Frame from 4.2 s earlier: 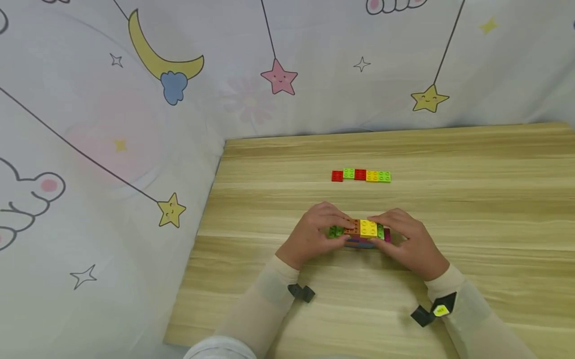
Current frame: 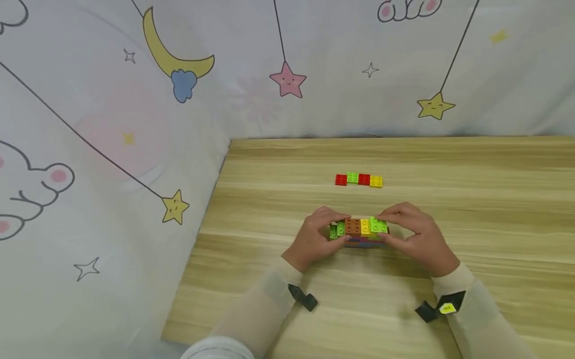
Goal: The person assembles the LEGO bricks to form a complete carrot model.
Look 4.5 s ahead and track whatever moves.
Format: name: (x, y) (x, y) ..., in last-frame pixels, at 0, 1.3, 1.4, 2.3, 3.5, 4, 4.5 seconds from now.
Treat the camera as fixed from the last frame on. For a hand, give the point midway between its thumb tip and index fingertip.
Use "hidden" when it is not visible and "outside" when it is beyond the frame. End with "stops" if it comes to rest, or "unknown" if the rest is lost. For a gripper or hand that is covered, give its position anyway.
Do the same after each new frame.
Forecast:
yellow LEGO brick: (376, 182) (376, 182) (376, 182) (376, 182) (391, 191) (390, 220) (389, 222)
right hand: (370, 228) (370, 227) (370, 226) (378, 185) (384, 193) (384, 224) (384, 229)

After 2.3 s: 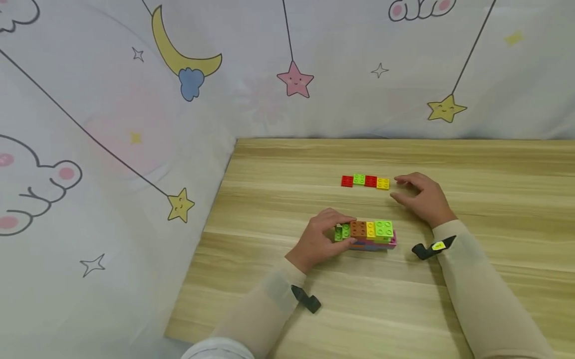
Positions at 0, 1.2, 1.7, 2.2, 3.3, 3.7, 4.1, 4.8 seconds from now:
yellow LEGO brick: (383, 183) (399, 194) (397, 224) stops
left hand: (350, 230) (351, 229) (352, 229) (352, 228) (352, 229) (346, 222) (335, 195) (342, 179)
right hand: (385, 187) (391, 196) (390, 228) (390, 233) (387, 229) stops

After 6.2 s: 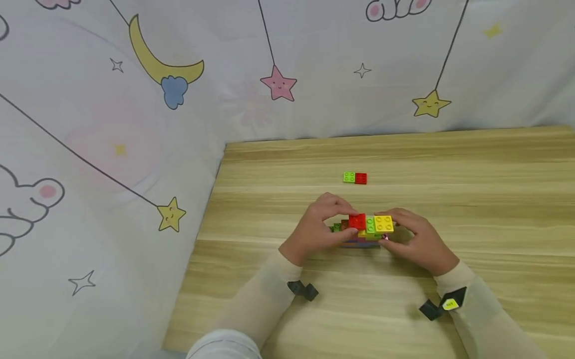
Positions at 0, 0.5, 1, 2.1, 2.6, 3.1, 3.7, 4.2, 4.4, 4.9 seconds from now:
lime green LEGO brick: (349, 177) (349, 177) (349, 177) (349, 177) (349, 177) (349, 177) (349, 177) (348, 179) (348, 179) (338, 201)
left hand: (352, 223) (352, 227) (353, 230) (353, 229) (351, 217) (333, 190) (342, 177) (342, 179) (340, 180) (332, 203)

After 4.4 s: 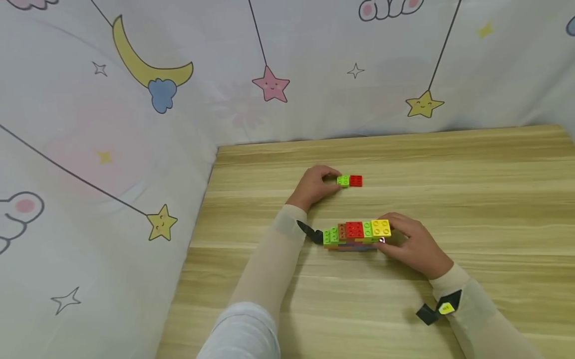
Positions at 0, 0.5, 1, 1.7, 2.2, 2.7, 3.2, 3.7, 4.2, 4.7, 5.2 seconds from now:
lime green LEGO brick: (343, 181) (335, 204) (337, 228) stops
left hand: (335, 182) (328, 205) (329, 230) (330, 234) (332, 236) (333, 235) (324, 209) (328, 186) (344, 179) stops

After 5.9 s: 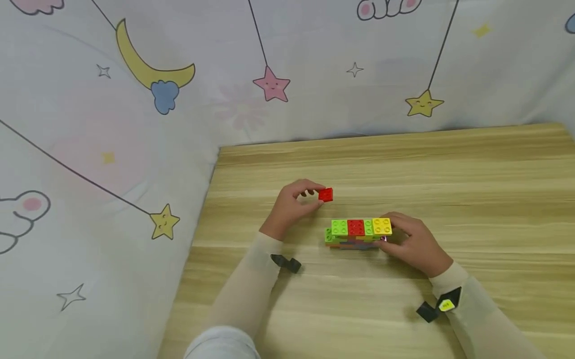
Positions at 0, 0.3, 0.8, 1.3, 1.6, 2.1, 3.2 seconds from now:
lime green LEGO brick: (368, 227) (368, 227) (368, 227) (368, 227) (368, 227) (368, 227) (373, 209)
yellow LEGO brick: (382, 226) (382, 226) (382, 226) (382, 226) (382, 226) (382, 226) (383, 204)
red LEGO brick: (356, 227) (356, 227) (356, 227) (356, 227) (356, 227) (356, 227) (359, 208)
lime green LEGO brick: (340, 227) (340, 227) (340, 227) (340, 227) (340, 227) (340, 227) (344, 209)
red LEGO brick: (325, 194) (322, 215) (331, 226) (331, 227) (332, 227) (332, 229) (337, 205)
left hand: (320, 195) (316, 214) (323, 228) (324, 231) (324, 232) (324, 234) (330, 230)
right hand: (366, 235) (366, 234) (367, 235) (366, 235) (366, 234) (367, 235) (371, 220)

